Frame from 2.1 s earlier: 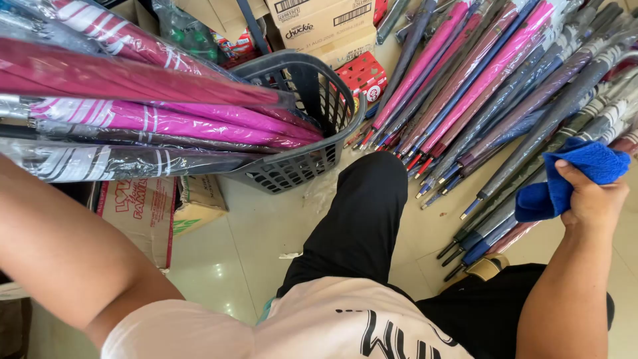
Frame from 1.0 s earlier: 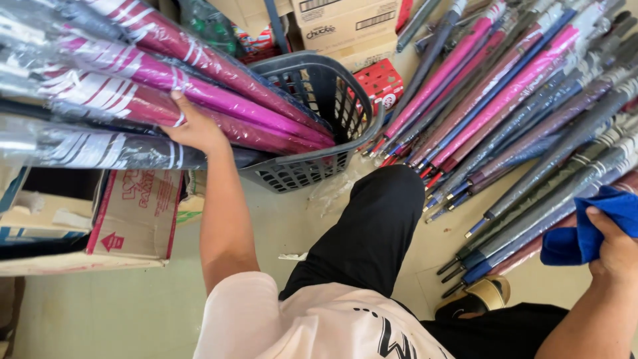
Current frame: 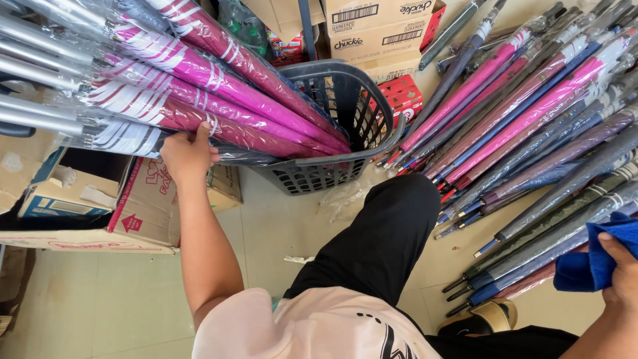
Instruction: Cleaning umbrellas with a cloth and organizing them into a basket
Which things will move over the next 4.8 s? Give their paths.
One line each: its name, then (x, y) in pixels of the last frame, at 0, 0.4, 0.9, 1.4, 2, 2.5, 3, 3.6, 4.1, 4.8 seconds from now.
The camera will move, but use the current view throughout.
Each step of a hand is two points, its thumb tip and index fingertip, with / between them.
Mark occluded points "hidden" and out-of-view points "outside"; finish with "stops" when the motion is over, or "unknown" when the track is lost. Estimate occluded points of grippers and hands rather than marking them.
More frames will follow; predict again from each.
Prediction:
blue cloth: (598, 257) outside outside outside outside outside outside outside outside outside
blue-grey umbrella with silver hook handle: (558, 237) (558, 237) (558, 237) (558, 237) (558, 237) (558, 237) (558, 237) (558, 237) (559, 209) (630, 197)
slim grey umbrella with blue tip: (576, 182) (576, 182) (576, 182) (576, 182) (605, 173) (610, 174) (556, 147) (548, 155) stops
left hand: (203, 125)/(206, 141) (229, 129)/(222, 148) (480, 186)/(475, 181) (458, 245)/(444, 241) (498, 245)/(479, 245) (498, 249)/(479, 245) (458, 208)/(443, 205) (460, 297)/(451, 275) (465, 278)/(451, 275) (506, 284)/(493, 280)
right hand: (606, 236)/(614, 225) outside outside outside outside outside outside outside outside outside

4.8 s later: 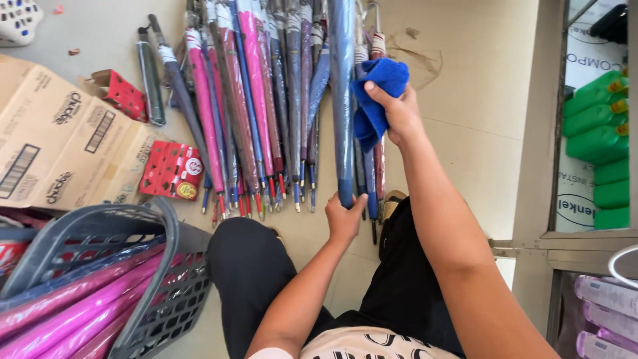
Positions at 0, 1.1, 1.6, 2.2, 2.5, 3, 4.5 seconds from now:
blue cloth: (377, 98) (337, 141) (385, 121) (434, 146) (444, 138) (448, 119) (374, 139)
blue-grey umbrella with silver hook handle: (342, 75) (328, 54) (365, 21) (259, 98) (261, 116) (273, 133) (269, 142)
left hand: (363, 199)/(355, 206) (333, 194)/(325, 214) (287, 163)/(265, 124) (110, 133)/(149, 88) (129, 128)/(156, 102) (156, 127)/(165, 126) (156, 132)/(175, 140)
right hand: (369, 89)/(374, 76) (305, 175)/(308, 131) (354, 139)/(370, 122) (427, 150)/(426, 138) (434, 133)/(437, 124) (432, 135)/(438, 105) (376, 143)/(370, 119)

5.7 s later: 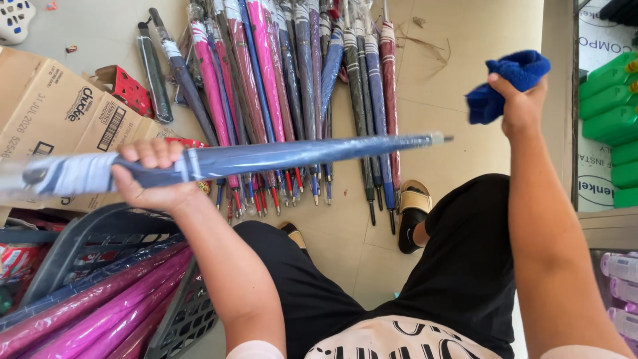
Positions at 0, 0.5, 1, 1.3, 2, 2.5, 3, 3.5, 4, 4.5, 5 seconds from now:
blue cloth: (506, 85) (328, 126) (353, 179) (427, 158) (428, 97) (367, 147) (376, 163) (375, 165) (368, 167) (372, 155) (362, 161)
blue-grey umbrella with silver hook handle: (224, 162) (294, 160) (275, 164) (242, 172) (273, 138) (336, 133) (335, 152) (331, 155) (325, 155) (331, 139) (325, 150)
left hand: (116, 169)/(132, 159) (254, 150)/(262, 139) (209, 148)/(218, 141) (116, 180)/(131, 170) (234, 120)/(240, 128) (297, 140)/(266, 89) (210, 110)/(200, 95) (191, 115)/(183, 100) (188, 121)/(181, 103) (251, 127)/(229, 96) (260, 113)/(256, 111)
right hand: (493, 80)/(516, 61) (339, 124)/(309, 91) (362, 205)/(336, 180) (437, 180)/(407, 155) (406, 126)/(411, 80) (365, 167)/(354, 129) (376, 181)/(364, 149) (372, 181)/(363, 154) (368, 178)/(361, 153) (367, 165)/(367, 140) (361, 171)/(357, 147)

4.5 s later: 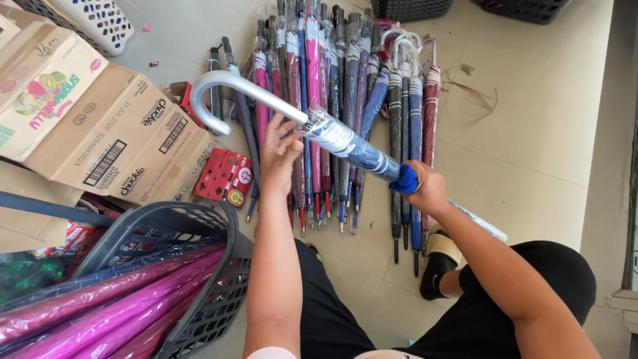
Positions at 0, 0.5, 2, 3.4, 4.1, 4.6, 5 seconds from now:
blue cloth: (404, 179) (393, 184) (409, 182) (364, 174) (382, 192) (348, 180) (374, 199)
blue-grey umbrella with silver hook handle: (367, 158) (359, 167) (348, 175) (362, 171) (357, 182) (342, 180) (339, 184)
left hand: (299, 135)/(282, 108) (308, 124)/(305, 122) (261, 135)/(283, 158) (308, 126)/(313, 134) (278, 132)/(292, 165) (308, 134)/(313, 168) (224, 144)/(271, 137)
right hand: (397, 188)/(400, 165) (391, 194)/(390, 170) (406, 195)/(401, 165) (360, 188)/(365, 157) (381, 217)/(373, 182) (339, 208)/(340, 152) (368, 218)/(367, 205)

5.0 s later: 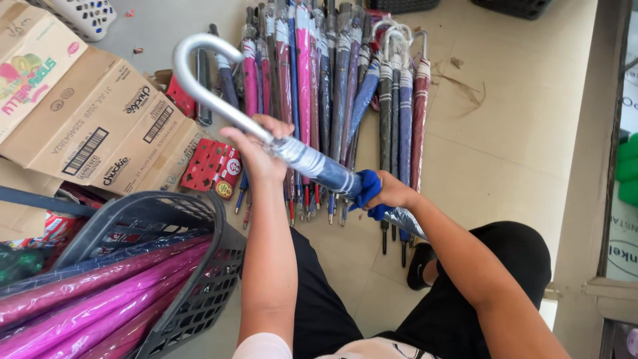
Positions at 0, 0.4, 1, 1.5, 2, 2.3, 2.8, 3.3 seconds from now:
blue cloth: (369, 191) (374, 192) (320, 145) (291, 59) (296, 31) outside (302, 29) (421, 105)
blue-grey umbrella with silver hook handle: (334, 176) (348, 173) (383, 179) (389, 175) (402, 172) (406, 181) (407, 181) (314, 152)
left hand: (218, 134)/(266, 128) (289, 135)/(295, 114) (333, 168)/(331, 122) (365, 139)/(364, 133) (364, 145)/(363, 145) (368, 157)/(363, 156) (370, 160)/(367, 161) (256, 136)/(240, 138)
right hand: (363, 211)/(362, 197) (369, 215)/(363, 191) (318, 152)/(331, 86) (266, 68)/(273, 21) (261, 25)/(283, 23) (318, 21)/outside (287, 56)/(276, 20) (394, 134)/(400, 83)

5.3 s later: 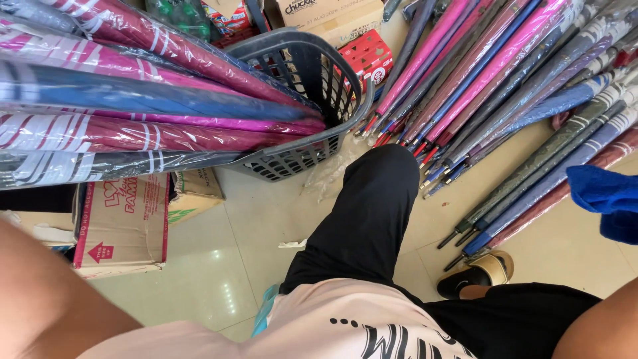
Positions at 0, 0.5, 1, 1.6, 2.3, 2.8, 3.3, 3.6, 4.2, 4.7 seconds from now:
blue cloth: hidden hidden hidden (489, 208) (484, 177) (483, 156) (486, 183) (533, 202) (527, 199) outside
blue-grey umbrella with silver hook handle: hidden (160, 99) (181, 133) (181, 133) (181, 133) (181, 133) (181, 133) (181, 133) (181, 133) hidden

